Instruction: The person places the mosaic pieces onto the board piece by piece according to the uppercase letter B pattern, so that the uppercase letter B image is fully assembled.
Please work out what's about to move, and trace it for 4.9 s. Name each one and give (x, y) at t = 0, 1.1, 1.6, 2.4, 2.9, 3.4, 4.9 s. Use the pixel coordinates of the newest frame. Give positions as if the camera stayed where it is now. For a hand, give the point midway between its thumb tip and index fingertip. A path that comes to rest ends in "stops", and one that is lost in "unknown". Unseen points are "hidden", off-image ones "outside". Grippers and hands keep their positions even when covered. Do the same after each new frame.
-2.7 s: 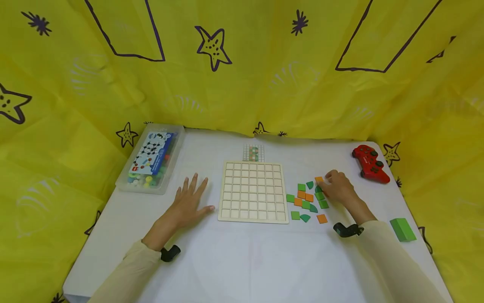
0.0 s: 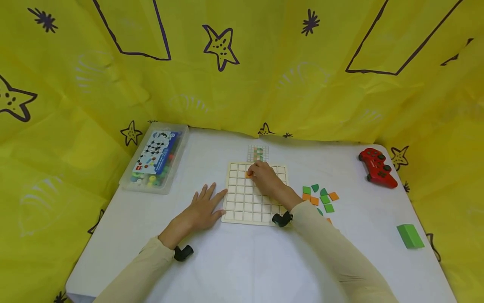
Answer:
green square tile: (306, 190) (302, 181) (303, 180) (291, 173) (265, 175) (257, 175) (257, 175)
right hand: (252, 177) (308, 177) (306, 179) (293, 172) (268, 174) (261, 177) (322, 186)

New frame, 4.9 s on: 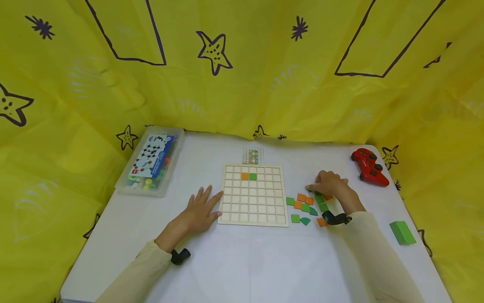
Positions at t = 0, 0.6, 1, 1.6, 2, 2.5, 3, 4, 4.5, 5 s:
dark green quarter-circle tile: (309, 189) (301, 181) (299, 179) (275, 176) (262, 176) stops
green square tile: (323, 207) (323, 207) (323, 207) (323, 207) (323, 207) (323, 207) (322, 206) (322, 205) (310, 192) (276, 181)
right hand: (316, 186) (304, 181) (302, 179) (278, 177) (264, 176) (262, 179) (294, 185) (326, 206) (314, 193) (280, 181)

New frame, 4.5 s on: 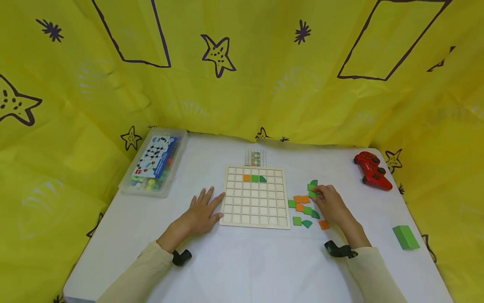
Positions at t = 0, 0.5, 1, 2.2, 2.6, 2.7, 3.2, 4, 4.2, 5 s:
green square tile: (312, 194) (278, 183) (249, 184) stops
orange square tile: (329, 197) (329, 197) (329, 197) (329, 197) (329, 197) (328, 195) (329, 195) (304, 180) (285, 185) (263, 187)
right hand: (316, 195) (282, 183) (252, 185) (307, 176) (328, 189) (330, 193) (334, 197) (308, 180) (290, 184) (267, 188)

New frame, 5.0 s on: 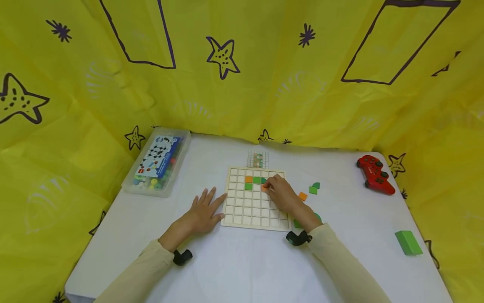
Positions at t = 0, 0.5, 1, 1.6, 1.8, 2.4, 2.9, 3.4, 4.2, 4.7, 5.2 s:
orange square tile: (302, 196) (303, 196) (303, 196) (308, 196) (307, 193) (278, 187) (252, 194) (247, 194) stops
right hand: (269, 190) (275, 188) (308, 194) (312, 197) (311, 193) (281, 187) (255, 194) (251, 197) (323, 186) (324, 191) (312, 188)

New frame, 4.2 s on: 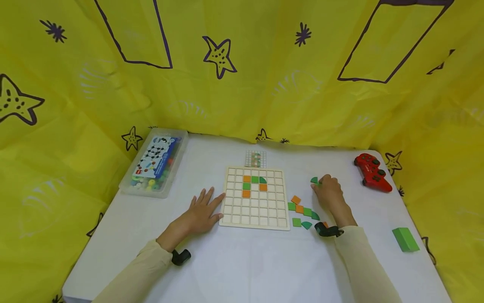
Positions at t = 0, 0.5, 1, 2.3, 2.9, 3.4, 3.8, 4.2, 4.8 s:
green square tile: (315, 186) (318, 189) (306, 187) (256, 194) stops
dark green quarter-circle tile: (314, 180) (314, 180) (314, 180) (314, 180) (314, 180) (312, 181) (309, 185) (310, 185) (297, 186)
right hand: (320, 184) (322, 190) (310, 187) (259, 198) (293, 182) (314, 182) (312, 188) (313, 187) (299, 187)

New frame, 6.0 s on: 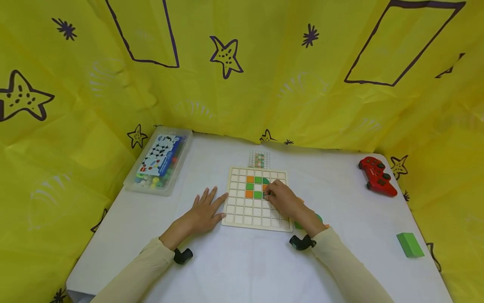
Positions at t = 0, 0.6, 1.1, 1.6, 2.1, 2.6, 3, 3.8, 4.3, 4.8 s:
green square tile: (310, 214) (310, 214) (310, 214) (310, 210) (310, 200) (274, 197) (252, 201) stops
right hand: (268, 197) (283, 190) (316, 212) (313, 212) (313, 202) (277, 198) (255, 203) (261, 203) (299, 197) (301, 198)

